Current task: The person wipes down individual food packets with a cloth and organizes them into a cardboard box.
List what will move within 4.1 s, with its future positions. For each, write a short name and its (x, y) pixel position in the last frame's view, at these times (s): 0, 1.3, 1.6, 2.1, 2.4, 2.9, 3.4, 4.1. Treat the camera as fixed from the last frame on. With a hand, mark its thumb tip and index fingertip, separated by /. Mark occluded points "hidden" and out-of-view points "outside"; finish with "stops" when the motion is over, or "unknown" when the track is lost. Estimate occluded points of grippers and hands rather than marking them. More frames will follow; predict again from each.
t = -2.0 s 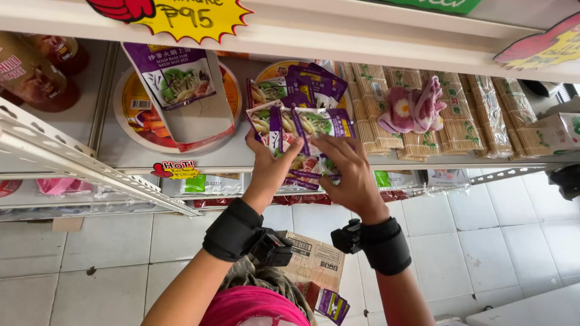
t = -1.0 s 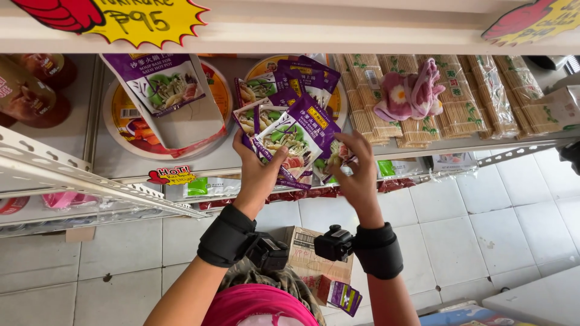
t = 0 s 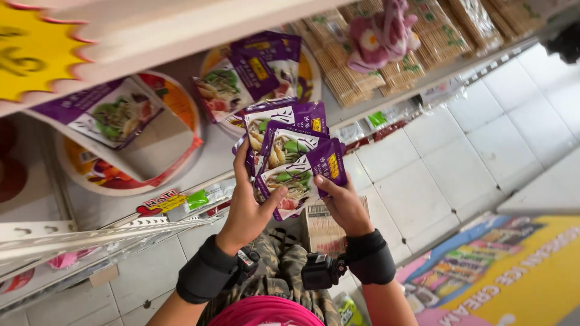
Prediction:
bunch of purple soup base packets: (290, 158) (330, 206) (328, 204) (322, 222) stops
bunch of purple soup base packets: (249, 74) (249, 74) (249, 74) (249, 74) (249, 74) (272, 74) (282, 85) (397, 199)
red and purple display carton: (122, 125) (122, 125) (122, 125) (122, 125) (122, 125) (122, 125) (202, 121) (188, 113)
left hand: (285, 186)/(249, 139) (317, 212)/(318, 194) (316, 216)/(313, 197) (303, 211)/(302, 201) (269, 166)/(250, 145) (226, 155)/(208, 135) (220, 149)/(223, 139) (249, 177)/(251, 174)
right hand: (322, 176)/(322, 167) (332, 215)/(332, 215) (327, 220)/(339, 219) (340, 214)/(347, 199) (296, 135)/(305, 107) (267, 93)/(307, 46) (287, 87)/(302, 51) (405, 215)/(422, 185)

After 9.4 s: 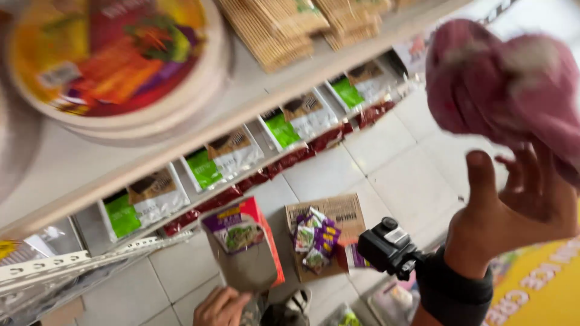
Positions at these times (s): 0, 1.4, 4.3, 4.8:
red and purple display carton: (242, 245) (344, 210) (315, 227) (315, 227)
pink floral cloth: (503, 86) (356, 265) hidden hidden
left hand: (241, 307)/(249, 296) (318, 206)/(319, 210) unknown
right hand: (467, 153)/(519, 146) (368, 278)/(368, 279) unknown

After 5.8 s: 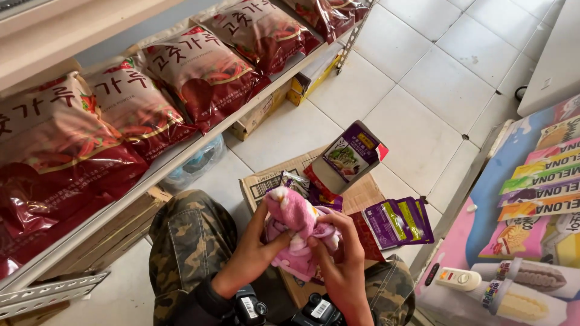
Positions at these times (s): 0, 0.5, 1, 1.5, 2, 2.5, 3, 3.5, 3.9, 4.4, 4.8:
pink floral cloth: (299, 232) (292, 236) (296, 234) (305, 260) (294, 245) (298, 255) (301, 263) (289, 276) (306, 260) (291, 238) (295, 233)
left hand: (292, 231)/(281, 194) (291, 242)/(287, 214) (295, 241)/(285, 214) (301, 278)/(299, 240) (298, 249)/(290, 228) (308, 264)/(305, 248) (306, 280)/(301, 254) (276, 286)/(294, 261) (289, 260)/(287, 229) (281, 230)/(275, 219) (301, 224)/(278, 200)
right hand: (311, 239)/(320, 217) (317, 252)/(324, 226) (302, 271)/(306, 257) (342, 229)/(342, 231) (354, 239)/(360, 231) (331, 239)/(330, 228) (338, 234)/(337, 228) (336, 240)/(340, 235) (366, 234)/(354, 226) (344, 237)/(356, 203) (272, 282)/(298, 206)

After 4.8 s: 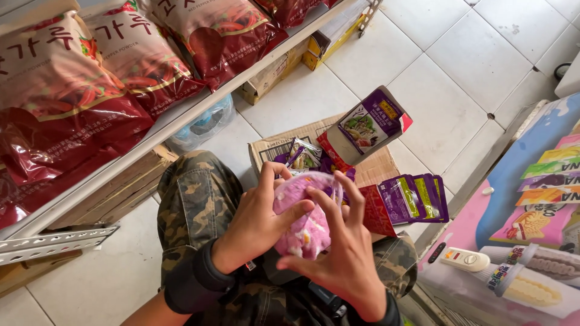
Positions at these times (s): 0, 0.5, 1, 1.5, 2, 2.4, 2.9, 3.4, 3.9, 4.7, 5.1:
pink floral cloth: (304, 214) (314, 211) (304, 199) (301, 203) (292, 208) (303, 204) (282, 203) (264, 187) (262, 191) (264, 195) (250, 186)
left hand: (313, 205)/(288, 177) (306, 244)/(290, 180) (304, 238)/(292, 174) (290, 237)/(273, 162) (264, 225)/(294, 186) (275, 229)/(294, 179) (280, 193)/(279, 161) (256, 169)/(227, 132) (253, 171)/(226, 144) (253, 177)/(227, 150) (238, 170)/(209, 148)
right hand: (276, 262)/(312, 187) (333, 221)/(339, 199) (317, 235)/(340, 219) (296, 244)/(317, 205) (299, 230)/(324, 209) (291, 241)/(316, 210) (320, 232)/(324, 211) (329, 234)/(329, 222) (327, 221)/(329, 217) (329, 221)/(333, 222) (340, 230)/(329, 222)

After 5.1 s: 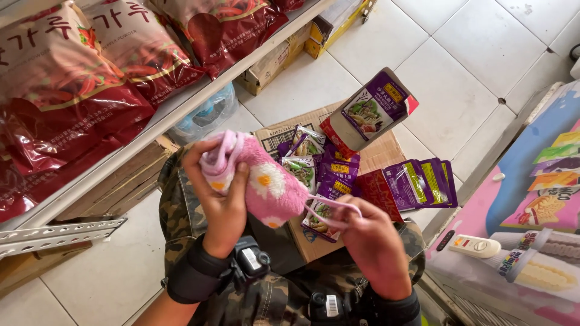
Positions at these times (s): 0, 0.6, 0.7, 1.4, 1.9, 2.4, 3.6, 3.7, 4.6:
pink floral cloth: (256, 179) (271, 188) (272, 186) (278, 211) (302, 237) (310, 219) (284, 222) (282, 221) (286, 202)
left hand: (244, 163)/(215, 142) (268, 188)/(238, 179) (266, 179)/(234, 162) (253, 194)/(269, 172) (289, 226)/(302, 207) (316, 231)/(310, 203) (293, 239)/(285, 219) (293, 236)/(285, 221) (287, 213)/(276, 197)
right hand: (347, 222)/(336, 215) (295, 228)/(309, 180) (296, 224)/(308, 179) (296, 245)/(297, 207) (326, 264)/(318, 242) (310, 255)/(318, 217) (281, 244)/(305, 216) (281, 232)/(310, 213) (316, 228)/(318, 207)

